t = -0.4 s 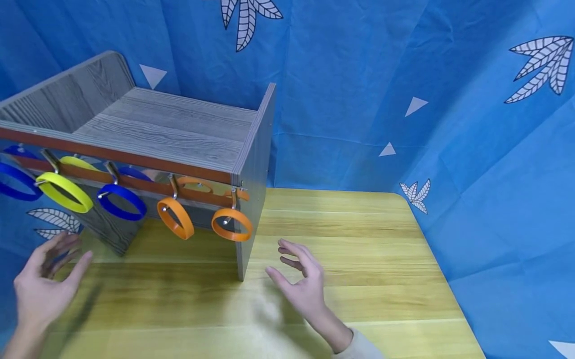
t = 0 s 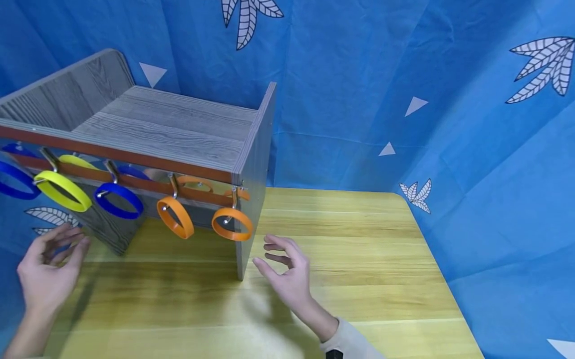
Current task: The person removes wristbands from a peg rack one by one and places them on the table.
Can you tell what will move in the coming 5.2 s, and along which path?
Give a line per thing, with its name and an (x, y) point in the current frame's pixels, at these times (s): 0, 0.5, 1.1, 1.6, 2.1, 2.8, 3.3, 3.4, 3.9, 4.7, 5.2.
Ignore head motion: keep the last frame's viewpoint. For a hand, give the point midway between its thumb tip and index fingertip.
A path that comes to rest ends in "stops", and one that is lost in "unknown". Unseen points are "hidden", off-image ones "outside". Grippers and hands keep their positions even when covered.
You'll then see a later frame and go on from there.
gray wooden shelf with peg rack: (155, 149) (155, 149) (153, 150) (153, 151) (166, 130) (181, 130) (192, 131) (195, 131) (208, 133) (231, 135) (243, 135)
blue wristband: (13, 181) (13, 181) (20, 182) (21, 182) (47, 146) (57, 149) (67, 152) (69, 153) (87, 156) (116, 160) (133, 161)
yellow wristband: (63, 190) (63, 190) (63, 191) (63, 192) (84, 158) (106, 161) (120, 164) (122, 164) (139, 168) (169, 170) (185, 170)
left hand: (85, 230) (87, 227) (90, 225) (91, 225) (103, 192) (114, 195) (121, 198) (123, 198) (135, 201) (157, 202) (169, 203)
right hand: (262, 248) (248, 245) (242, 245) (243, 242) (240, 215) (250, 214) (260, 212) (262, 212) (274, 213) (293, 212) (304, 211)

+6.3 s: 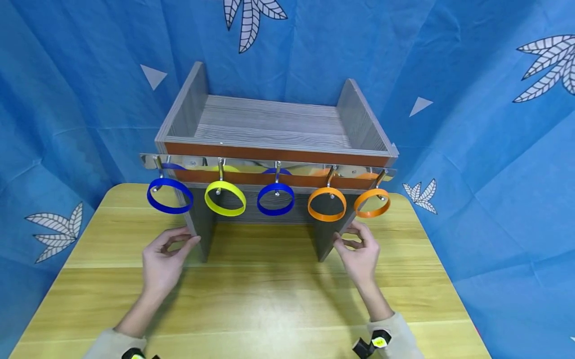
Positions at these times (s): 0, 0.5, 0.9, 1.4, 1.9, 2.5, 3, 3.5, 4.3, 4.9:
left hand: (198, 235) (204, 235) (205, 235) (205, 236) (204, 235) (193, 233) (167, 220) (151, 199) (156, 192) (163, 197)

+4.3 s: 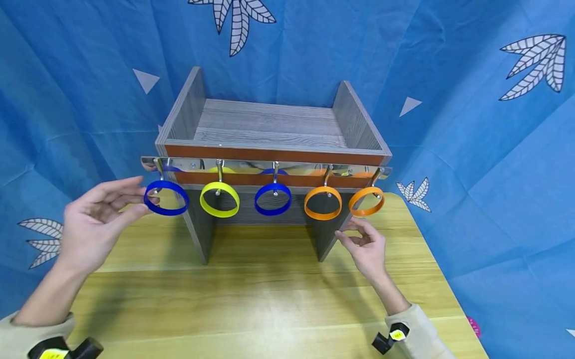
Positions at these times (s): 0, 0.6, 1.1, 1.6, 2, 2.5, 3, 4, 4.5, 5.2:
blue wristband: (167, 198) (166, 199) (163, 200) (158, 199) (149, 199) (150, 223) (157, 249) (167, 286) (159, 292) (145, 295)
left hand: (148, 194) (154, 198) (152, 200) (143, 196) (135, 196) (135, 218) (143, 247) (161, 279) (157, 285) (145, 288)

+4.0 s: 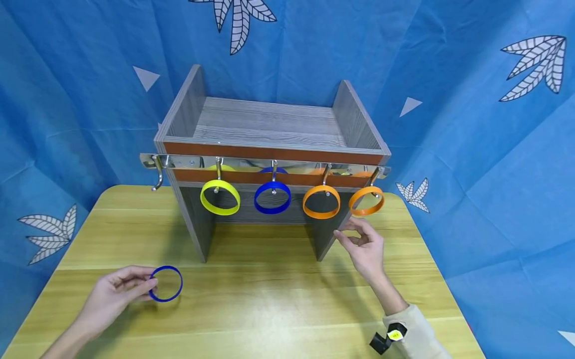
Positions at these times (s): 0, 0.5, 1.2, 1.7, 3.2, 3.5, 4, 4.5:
blue wristband: (165, 283) (158, 290) (143, 292) stops
left hand: (160, 276) (155, 282) (144, 285) (141, 286) (153, 243) (160, 232) (172, 220) (180, 209)

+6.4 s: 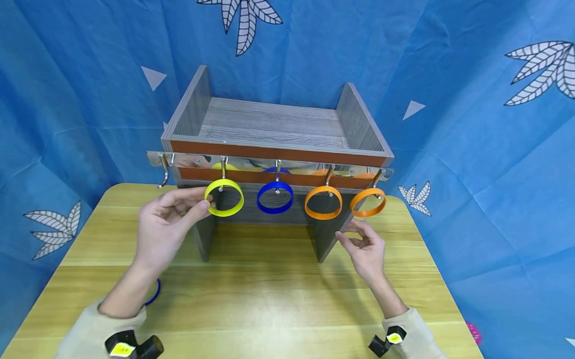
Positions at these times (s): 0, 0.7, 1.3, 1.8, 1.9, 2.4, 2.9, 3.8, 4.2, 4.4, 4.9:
yellow wristband: (224, 197) (223, 201) (221, 200) (216, 205) (214, 207) (216, 209) (205, 228) (188, 258) (179, 270) (181, 277) (184, 286)
left hand: (212, 199) (211, 198) (208, 194) (202, 199) (199, 201) (200, 203) (191, 220) (178, 249) (174, 261) (175, 267) (179, 275)

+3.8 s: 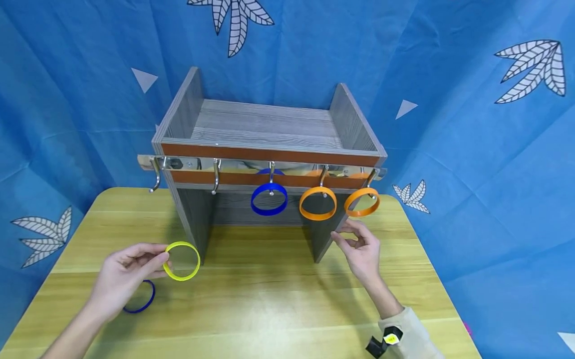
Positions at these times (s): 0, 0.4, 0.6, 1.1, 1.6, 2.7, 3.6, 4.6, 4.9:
yellow wristband: (181, 261) (172, 275) (174, 282) (178, 291) stops
left hand: (172, 253) (168, 265) (170, 271) (174, 279) (175, 282) (169, 282) (174, 263) (200, 231) (213, 221)

